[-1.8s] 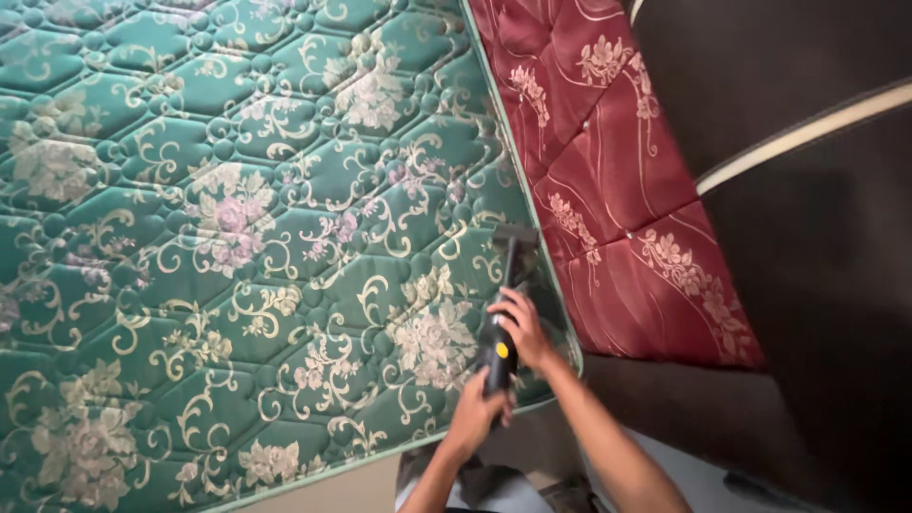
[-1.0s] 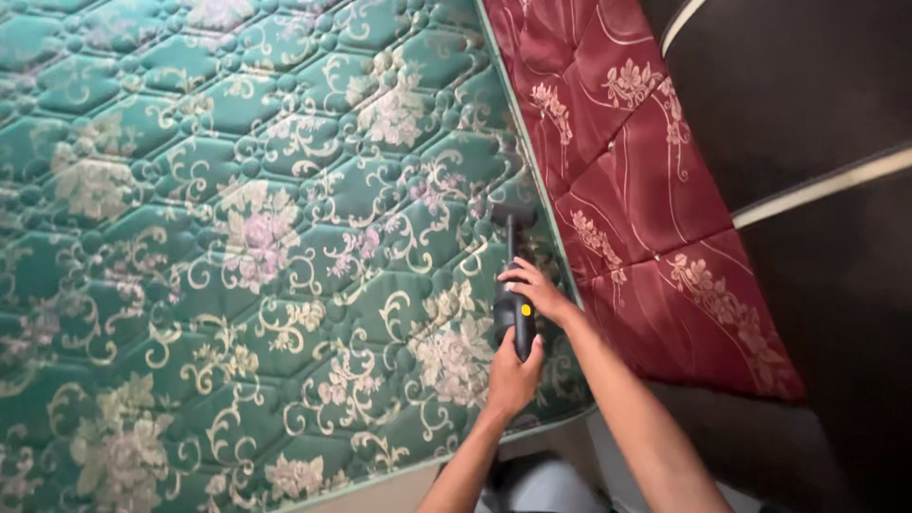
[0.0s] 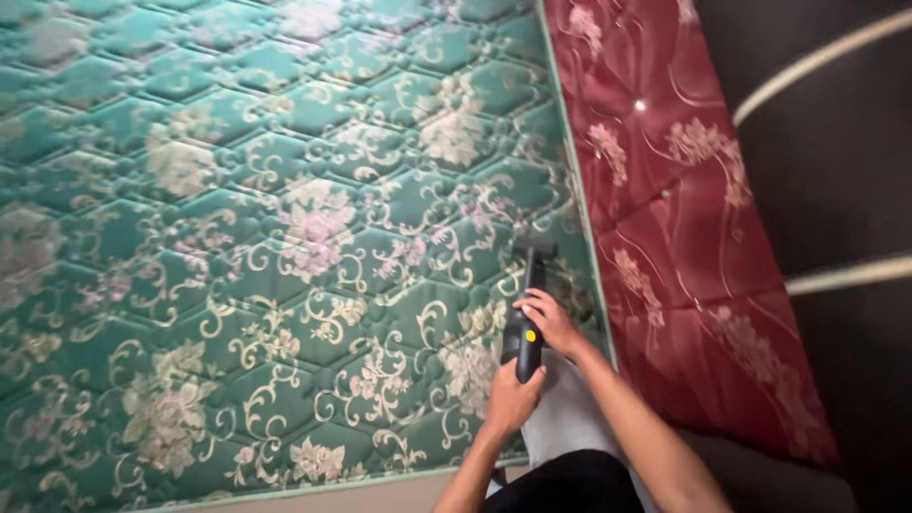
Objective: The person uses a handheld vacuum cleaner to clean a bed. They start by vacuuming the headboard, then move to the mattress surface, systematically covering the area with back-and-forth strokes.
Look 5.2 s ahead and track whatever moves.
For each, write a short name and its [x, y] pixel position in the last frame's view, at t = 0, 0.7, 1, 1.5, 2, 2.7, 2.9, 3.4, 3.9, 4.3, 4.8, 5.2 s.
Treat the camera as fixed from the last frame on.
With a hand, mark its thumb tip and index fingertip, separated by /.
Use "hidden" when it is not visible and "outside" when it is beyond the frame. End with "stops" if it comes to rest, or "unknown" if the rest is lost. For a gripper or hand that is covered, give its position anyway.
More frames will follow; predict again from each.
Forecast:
black handheld vacuum cleaner: [524, 316] [525, 268] [530, 249] [531, 309] [532, 232] [527, 260] [523, 287] [520, 215] [515, 219] [500, 287] [503, 228] [509, 255]
left hand: [542, 369]/[533, 381] [551, 305]/[547, 315] [552, 284]/[548, 299] [557, 353]/[552, 367] [552, 267]/[548, 283] [550, 298]/[546, 311] [548, 335]/[542, 351] [560, 249]/[551, 244] [546, 257]/[542, 259] [530, 337]/[523, 337] [540, 258]/[534, 260] [547, 293]/[543, 296]
right hand: [529, 309]/[520, 305] [520, 257]/[511, 255] [529, 239]/[517, 236] [533, 303]/[518, 295] [524, 231]/[515, 227] [516, 254]/[507, 252] [512, 278]/[504, 278] [514, 212]/[500, 223] [514, 217]/[497, 222] [493, 283]/[484, 284] [480, 230]/[482, 218] [487, 258]/[489, 245]

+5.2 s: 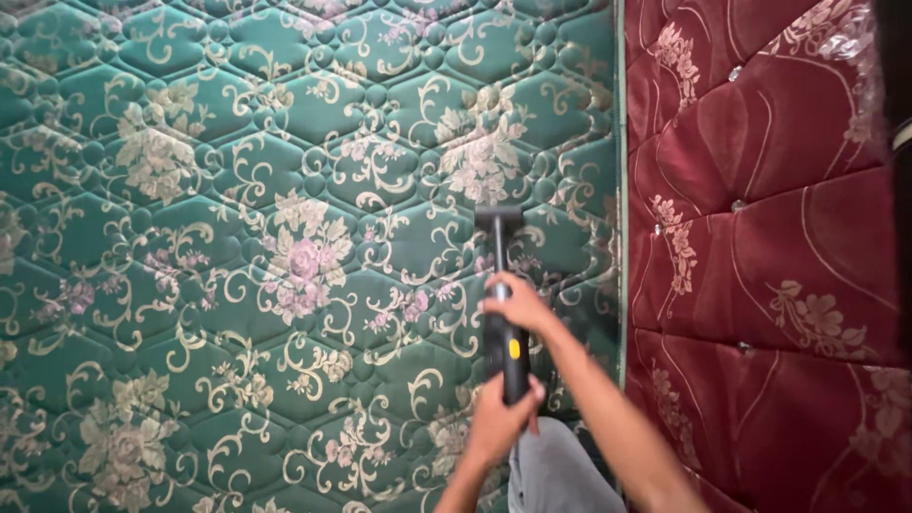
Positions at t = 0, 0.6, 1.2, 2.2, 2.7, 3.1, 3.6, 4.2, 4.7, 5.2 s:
black handheld vacuum cleaner: [507, 319] [500, 317] [500, 255] [480, 303] [479, 333] [477, 393] [485, 296] [484, 335] [478, 373] [479, 284]
left hand: [540, 392]/[535, 391] [534, 384]/[528, 384] [522, 295]/[521, 307] [488, 325]/[501, 352] [484, 365]/[500, 384] [476, 427]/[495, 446] [489, 318]/[505, 341] [485, 364]/[501, 387] [481, 399]/[498, 419] [482, 305]/[498, 327]
right hand: [483, 309]/[488, 290] [479, 305]/[483, 289] [480, 240]/[485, 228] [463, 287]/[467, 277] [459, 313]/[464, 304] [455, 362]/[462, 351] [465, 276]/[469, 267] [462, 313]/[470, 295] [455, 358]/[456, 367] [457, 280]/[459, 280]

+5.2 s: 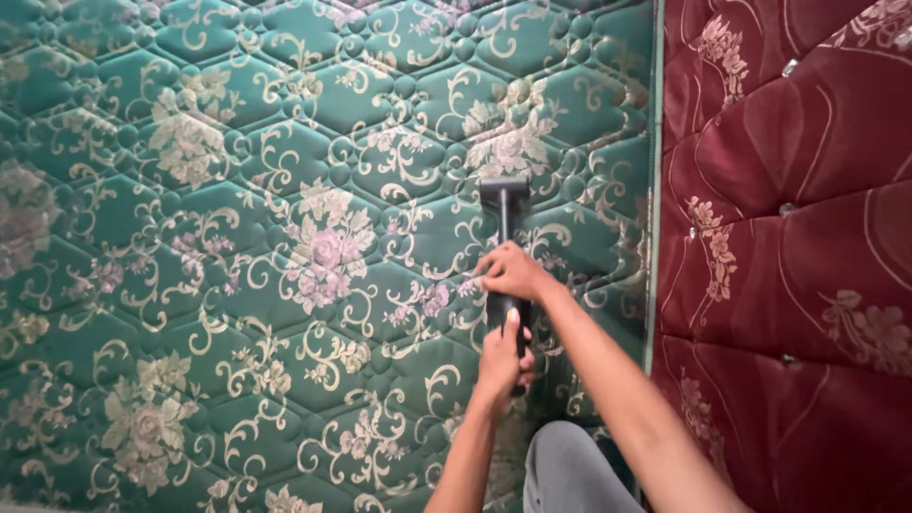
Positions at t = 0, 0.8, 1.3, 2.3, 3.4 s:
black handheld vacuum cleaner: [507, 292] [486, 391] [494, 379] [517, 322] [540, 326]
left hand: [510, 314]/[525, 338] [492, 428]/[501, 446] [500, 412]/[505, 430] [521, 345]/[526, 367] [559, 390]/[554, 375]
right hand: [485, 285]/[486, 286] [465, 373]/[468, 371] [478, 370]/[475, 356] [500, 298]/[502, 289] [521, 298]/[522, 284]

